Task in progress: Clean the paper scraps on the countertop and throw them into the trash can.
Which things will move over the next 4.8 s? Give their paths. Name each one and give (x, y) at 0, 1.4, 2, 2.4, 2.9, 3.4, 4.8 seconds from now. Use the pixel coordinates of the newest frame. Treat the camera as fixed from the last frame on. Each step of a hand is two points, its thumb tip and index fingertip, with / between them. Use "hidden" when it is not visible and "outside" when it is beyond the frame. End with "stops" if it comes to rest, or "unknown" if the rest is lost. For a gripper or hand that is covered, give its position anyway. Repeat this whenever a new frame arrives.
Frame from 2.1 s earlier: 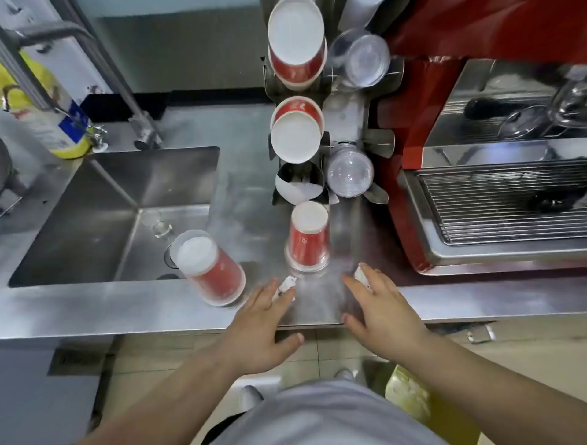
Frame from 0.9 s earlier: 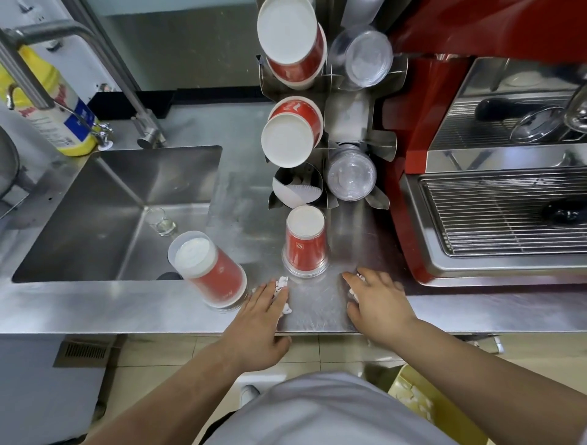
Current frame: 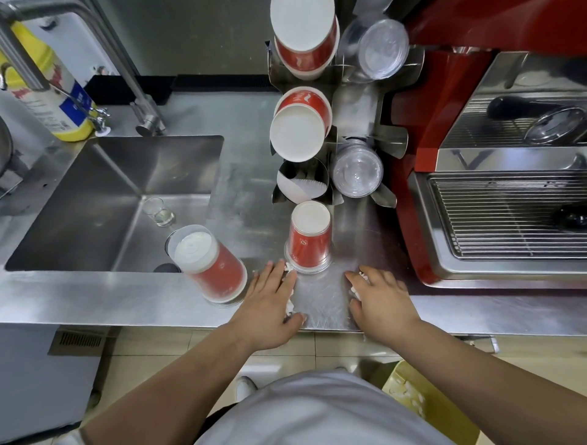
bunch of white paper scraps: (290, 295) (274, 312) (284, 313) (277, 305) (289, 307) (267, 263) (277, 284)
left hand: (304, 311)/(294, 264) (277, 321)/(293, 273) (280, 317)/(283, 310) (273, 304)/(282, 297) (285, 307)/(292, 299) (265, 264)/(268, 258) (275, 280)/(279, 276)
right hand: (354, 300)/(348, 275) (355, 301)/(348, 275) (360, 299)/(349, 275) (365, 292)/(348, 279) (365, 289)/(350, 281) (368, 292)/(351, 286) (364, 287)/(355, 287)

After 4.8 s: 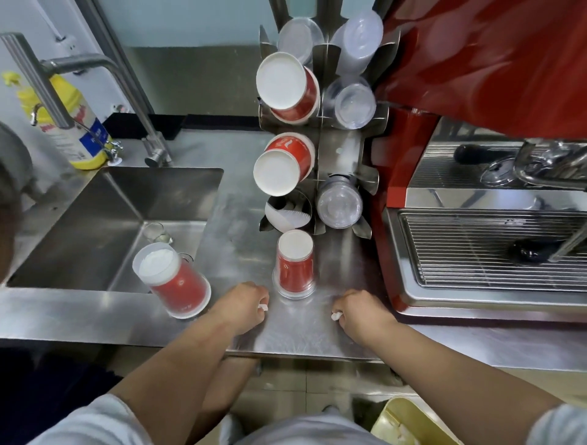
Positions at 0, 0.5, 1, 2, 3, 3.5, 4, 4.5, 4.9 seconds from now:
bunch of white paper scraps: (262, 307) (275, 315) (277, 309) (475, 422) outside outside outside outside hidden
bunch of white paper scraps: (336, 317) (340, 321) (338, 310) outside outside outside outside outside hidden
left hand: (260, 303)/(265, 301) (273, 313)/(282, 309) (276, 309)/(285, 306) (484, 425)/(486, 421) outside outside outside outside/(384, 443) (394, 444)/(390, 440)
right hand: (345, 314)/(337, 314) (353, 320)/(343, 320) (343, 305)/(336, 303) outside outside outside outside outside outside

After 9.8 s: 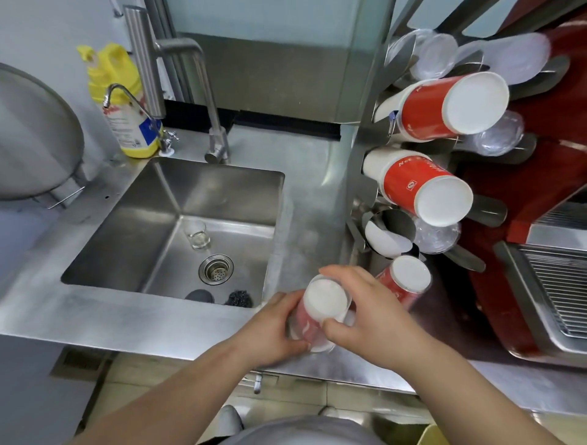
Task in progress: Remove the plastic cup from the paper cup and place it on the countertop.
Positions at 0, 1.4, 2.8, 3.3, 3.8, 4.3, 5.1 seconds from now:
tall frosted plastic cup: (322, 312) (334, 300) (338, 241) (316, 260) (212, 264) (92, 296) (72, 303)
red paper cup: (319, 317) (322, 319) (322, 318) (331, 315) stops
left hand: (311, 343)/(313, 293) (320, 348)/(314, 320) (322, 347)/(316, 305) (290, 314)/(268, 251) (202, 310)/(182, 254) (93, 329)/(69, 289) (66, 331)/(59, 300)
right hand: (323, 325)/(316, 271) (337, 307)/(333, 252) (348, 254)/(348, 180) (320, 277)/(317, 205) (186, 294)/(162, 220) (37, 316)/(6, 262) (30, 308)/(4, 269)

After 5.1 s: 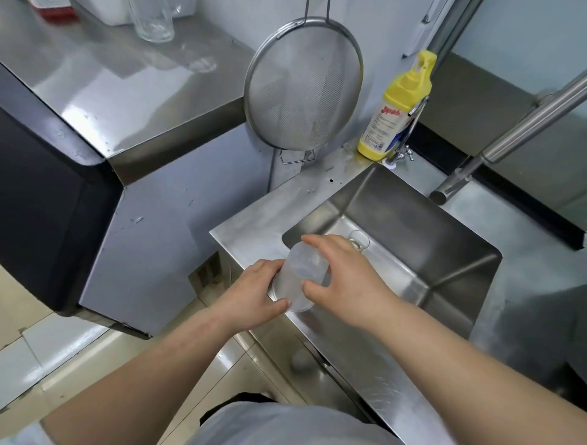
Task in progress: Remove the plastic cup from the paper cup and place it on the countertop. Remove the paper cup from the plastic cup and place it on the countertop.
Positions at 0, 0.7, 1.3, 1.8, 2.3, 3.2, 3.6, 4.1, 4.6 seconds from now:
left hand: (290, 299)/(292, 265) (282, 261)/(290, 232) (516, 390)/(528, 361) outside outside outside outside outside outside
right hand: (306, 279)/(301, 231) (336, 268)/(327, 227) outside/(563, 367) outside outside outside outside outside outside

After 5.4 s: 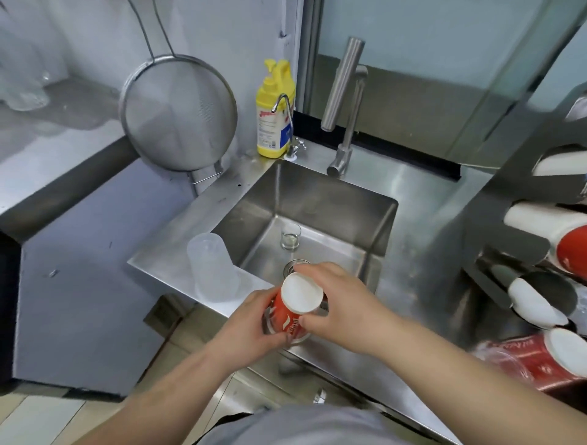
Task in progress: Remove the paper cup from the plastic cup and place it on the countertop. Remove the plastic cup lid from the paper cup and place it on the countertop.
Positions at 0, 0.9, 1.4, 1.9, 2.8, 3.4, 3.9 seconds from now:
clear plastic cup: (537, 360) (537, 360) (537, 360) (537, 360) outside outside outside
left hand: (291, 340)/(292, 292) (285, 303)/(286, 251) (453, 308)/(462, 280) outside outside outside outside
right hand: (302, 315)/(290, 267) (304, 305)/(300, 262) (498, 323)/(468, 285) outside (568, 432)/outside outside outside

